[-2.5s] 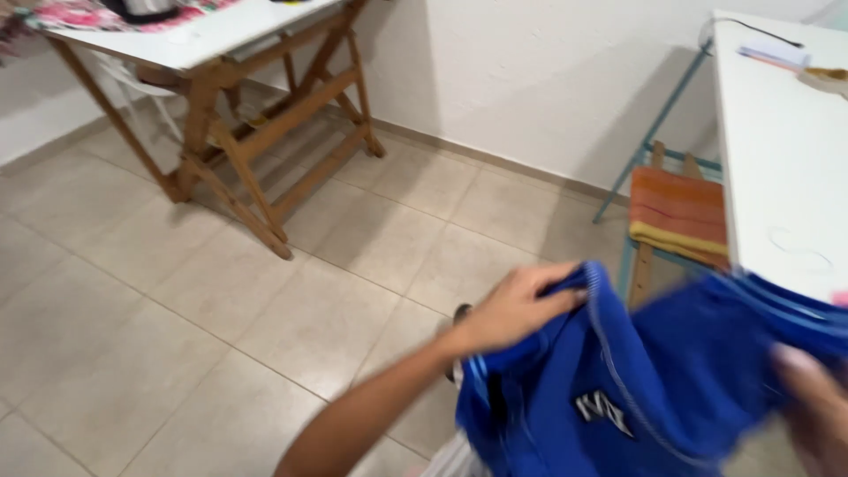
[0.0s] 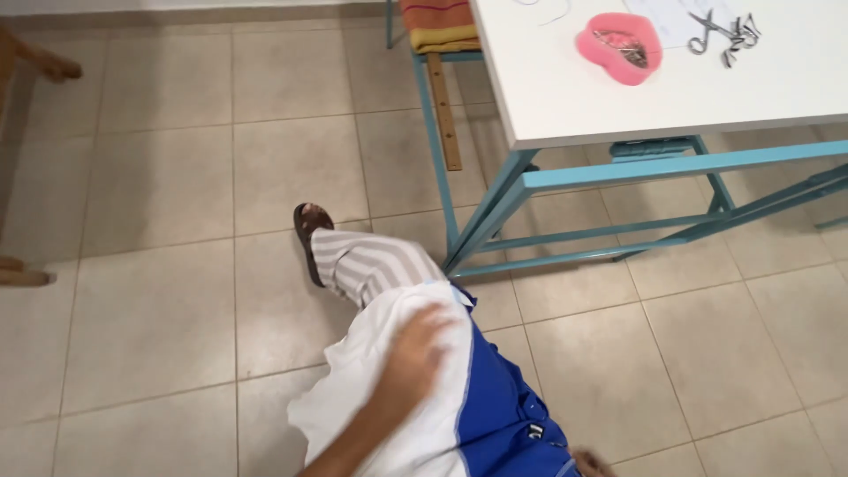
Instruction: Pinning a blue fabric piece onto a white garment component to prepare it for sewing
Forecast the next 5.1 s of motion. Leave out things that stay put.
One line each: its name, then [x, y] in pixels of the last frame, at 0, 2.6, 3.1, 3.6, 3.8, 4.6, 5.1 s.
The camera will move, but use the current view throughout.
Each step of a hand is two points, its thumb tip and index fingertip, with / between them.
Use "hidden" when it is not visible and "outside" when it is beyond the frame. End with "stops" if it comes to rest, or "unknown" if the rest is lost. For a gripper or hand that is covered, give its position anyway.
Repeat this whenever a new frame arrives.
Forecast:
blue and white garment: [457, 391] [462, 402] [388, 382] [399, 370] [397, 373] [403, 383] [399, 374]
left hand: [440, 343]/[456, 324] [249, 444]/[262, 445] [290, 372]/[293, 354] [421, 314]/[409, 294] [413, 326]/[401, 321] [391, 348]/[383, 355] [358, 330]/[358, 301]

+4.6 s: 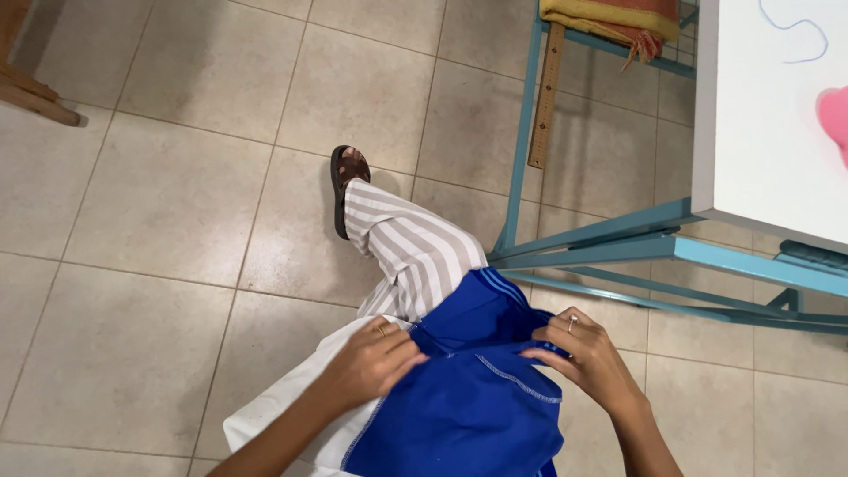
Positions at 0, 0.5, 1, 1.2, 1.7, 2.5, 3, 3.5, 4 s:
blue and white garment: [424, 397] [423, 388] [417, 390] [420, 390] [414, 387] [431, 331] [429, 327] [422, 343] [419, 399]
left hand: [423, 356]/[412, 360] [397, 327]/[406, 294] [450, 380]/[443, 386] [428, 342]/[425, 353] [422, 333]/[415, 330] [435, 325]/[420, 322] [432, 320]/[416, 320] [430, 326]/[418, 325] [432, 331]/[417, 334]
right hand: [524, 362]/[532, 346] [530, 364]/[529, 350] [517, 305]/[508, 303] [480, 283]/[478, 292] [483, 279]/[489, 272] [511, 269]/[517, 263] [498, 256]/[504, 252] [437, 335]/[427, 301] [441, 330]/[438, 319]

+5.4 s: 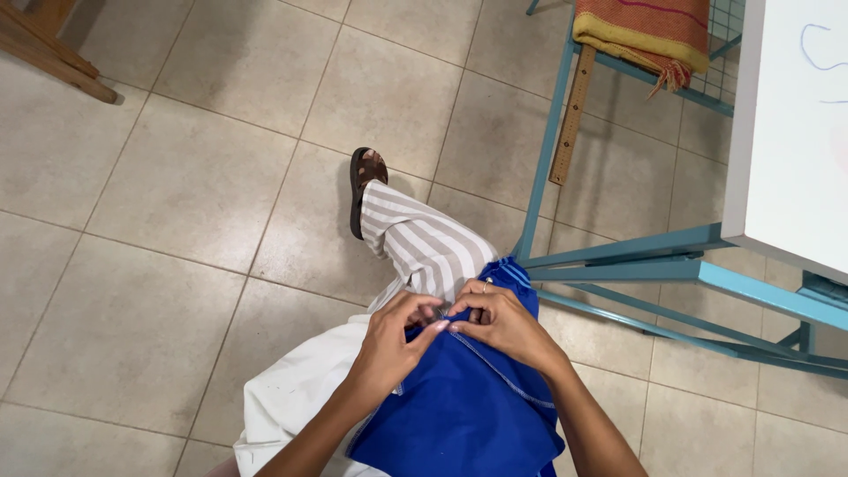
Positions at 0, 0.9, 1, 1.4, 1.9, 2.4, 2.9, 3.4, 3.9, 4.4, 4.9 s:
blue and white garment: [431, 391] [431, 392] [431, 392] [430, 391] [430, 390] [428, 391] [441, 383] [476, 379] [485, 383] hidden hidden
left hand: [445, 325]/[442, 304] [457, 336]/[448, 324] [454, 335]/[448, 325] [446, 336]/[445, 325] [446, 340]/[444, 322] [453, 342]/[450, 331] [441, 328]/[438, 326] [438, 352]/[425, 357] [440, 339]/[435, 337] unknown
right hand: [448, 327]/[445, 321] [447, 330]/[456, 313] [449, 330]/[452, 315] [450, 331]/[450, 316] [445, 332]/[446, 330] [447, 334]/[446, 315] [527, 263]/[533, 238] [554, 333]/[553, 332] [541, 355]/[544, 355] outside outside

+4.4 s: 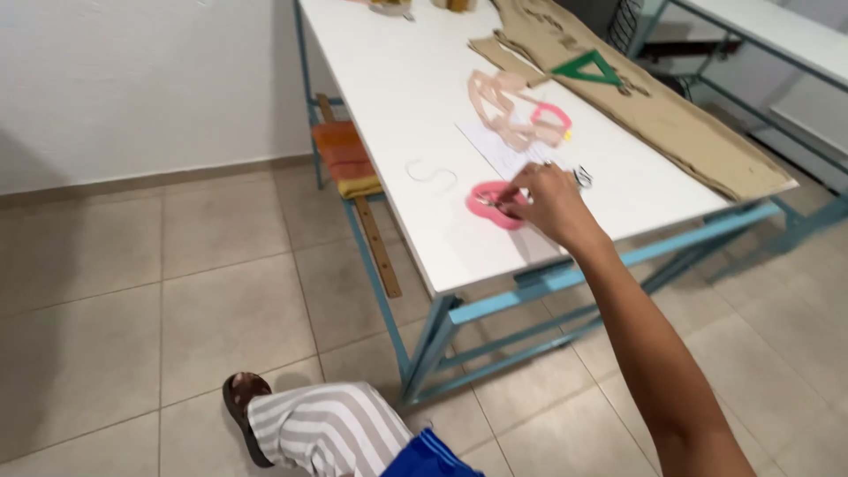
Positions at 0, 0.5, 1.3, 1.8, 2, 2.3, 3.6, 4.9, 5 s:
small metal pin: hidden [497, 181] outside outside outside outside hidden hidden hidden
right hand: [506, 212]/[503, 200] [505, 176]/[505, 175] outside outside outside outside [398, 452]/[405, 441] [375, 447]/[382, 439] [374, 446]/[382, 433]

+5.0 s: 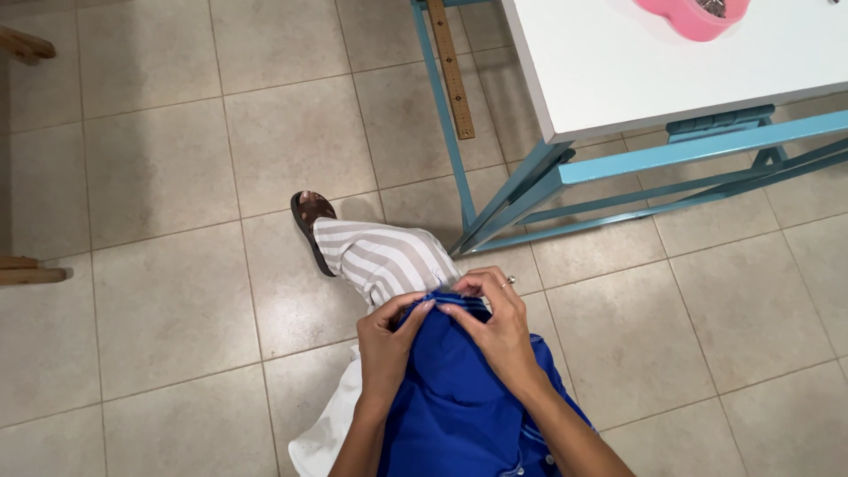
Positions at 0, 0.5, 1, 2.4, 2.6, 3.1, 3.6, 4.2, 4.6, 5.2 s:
blue and white garment: [444, 397] [444, 398] [442, 402] [461, 340] [458, 338] [458, 335] [458, 337] [454, 356] [448, 386] [441, 389]
small metal pin: hidden hidden hidden hidden hidden outside outside [629, 28] [631, 115] [427, 292]
left hand: [431, 304]/[431, 296] [429, 307]/[429, 296] [425, 310]/[427, 303] [428, 286]/[426, 283] [427, 285]/[425, 280] [430, 284]/[427, 280] [431, 283]/[428, 279] [430, 284]/[426, 288] [427, 287]/[425, 282] [416, 285]/[416, 274]
right hand: [442, 305]/[452, 294] [442, 308]/[453, 309] [433, 314]/[432, 297] outside/[695, 1] outside outside outside [644, 29]/[647, 19] [620, 122]/[633, 121] [431, 299]/[436, 301]

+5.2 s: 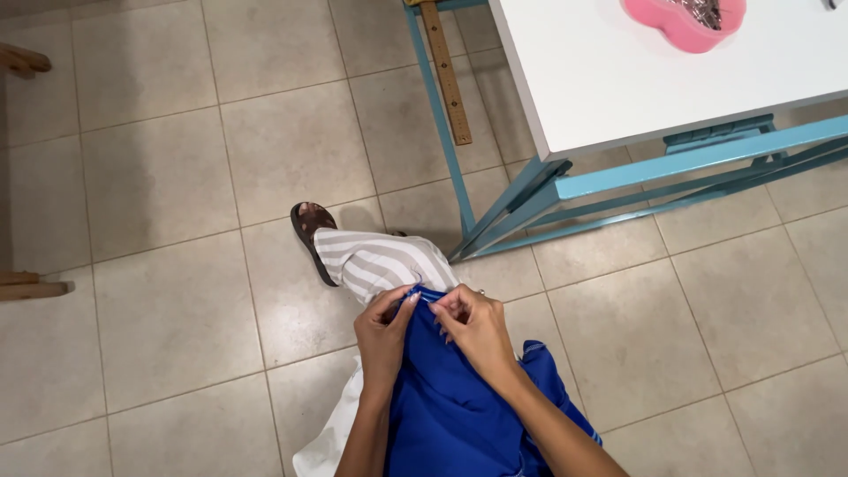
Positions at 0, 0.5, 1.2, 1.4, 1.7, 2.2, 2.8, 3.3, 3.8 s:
blue and white garment: [444, 397] [447, 402] [445, 398] [442, 399] [445, 398] [442, 396] [450, 327] [455, 302] [454, 300]
left hand: [417, 294]/[416, 283] [424, 302]/[429, 289] [423, 300]/[423, 292] [425, 298]/[424, 286] [434, 314]/[426, 300] [436, 306]/[437, 298] [412, 290]/[405, 288] [419, 287]/[410, 296] [404, 289]/[412, 290]
right hand: [431, 308]/[437, 310] [431, 305]/[436, 305] [430, 315]/[442, 309] [425, 314]/[432, 288] [441, 297]/[443, 291] [449, 293]/[448, 282] [495, 267]/[483, 251] [701, 23]/[692, 20] outside

